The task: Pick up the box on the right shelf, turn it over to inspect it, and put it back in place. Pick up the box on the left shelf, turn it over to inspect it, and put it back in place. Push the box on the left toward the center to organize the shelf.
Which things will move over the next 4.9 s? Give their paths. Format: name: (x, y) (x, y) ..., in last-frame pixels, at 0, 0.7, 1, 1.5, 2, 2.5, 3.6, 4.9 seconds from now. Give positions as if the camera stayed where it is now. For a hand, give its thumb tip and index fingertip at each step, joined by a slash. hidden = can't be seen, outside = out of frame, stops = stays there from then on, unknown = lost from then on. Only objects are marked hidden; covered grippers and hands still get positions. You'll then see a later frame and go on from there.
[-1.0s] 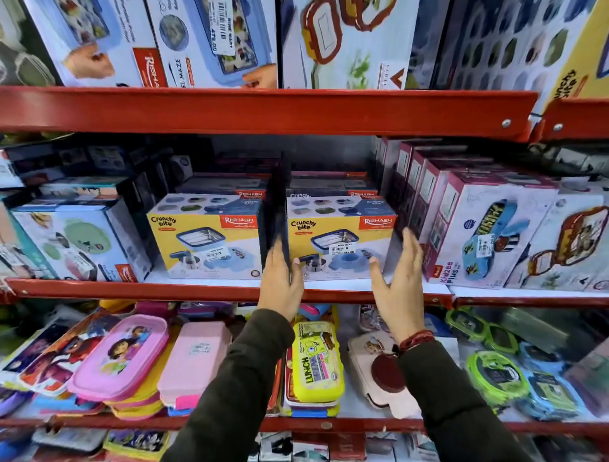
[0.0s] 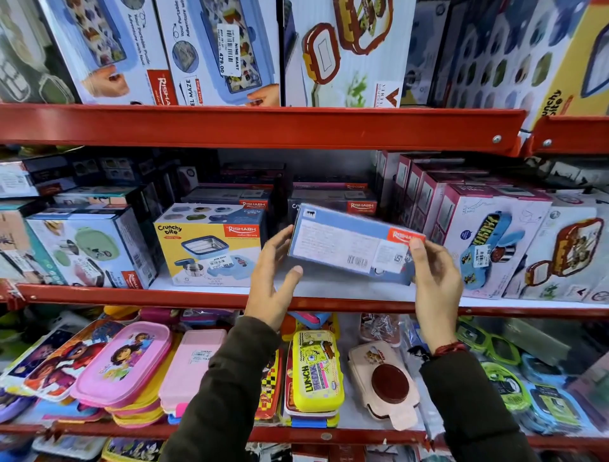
Crunchy Bite lunchbox carton: (354, 244) (343, 243) (335, 248) stops
Crunchy Bite lunchbox carton: (211, 245) (211, 245) (211, 245) (211, 245) (211, 245) (215, 246) (194, 245) (201, 253)
left hand: (298, 266)/(291, 231) (292, 246)/(285, 221) (287, 251)/(280, 233) (285, 262)/(278, 242) (200, 260)/(190, 243) (162, 270)/(163, 256) (125, 245)/(123, 216) (120, 240)/(154, 233)
right hand: (416, 244)/(414, 243) (387, 266)/(400, 235) (375, 267)/(386, 242) (373, 271)/(387, 246) (284, 284)/(285, 266) (248, 280)/(262, 256) (237, 270)/(245, 233) (239, 249)/(246, 237)

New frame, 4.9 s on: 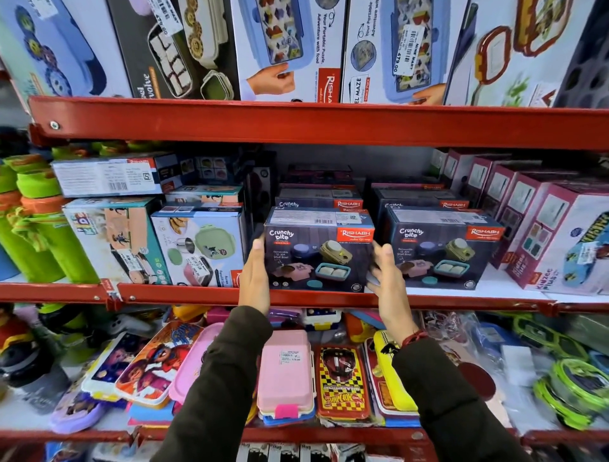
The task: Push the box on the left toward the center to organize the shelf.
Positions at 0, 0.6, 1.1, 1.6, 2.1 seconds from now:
Crunchy Bite lunchbox carton: (442, 248) (442, 248) (442, 248) (450, 250) (456, 256)
left hand: (259, 237)/(268, 231) (267, 257)/(252, 243) (423, 268)/(397, 246) (433, 239)/(401, 230) (432, 257)/(404, 242)
right hand: (385, 244)/(367, 234) (396, 259)/(385, 245) (510, 268)/(500, 256) (523, 248)/(506, 237) (537, 261)/(519, 248)

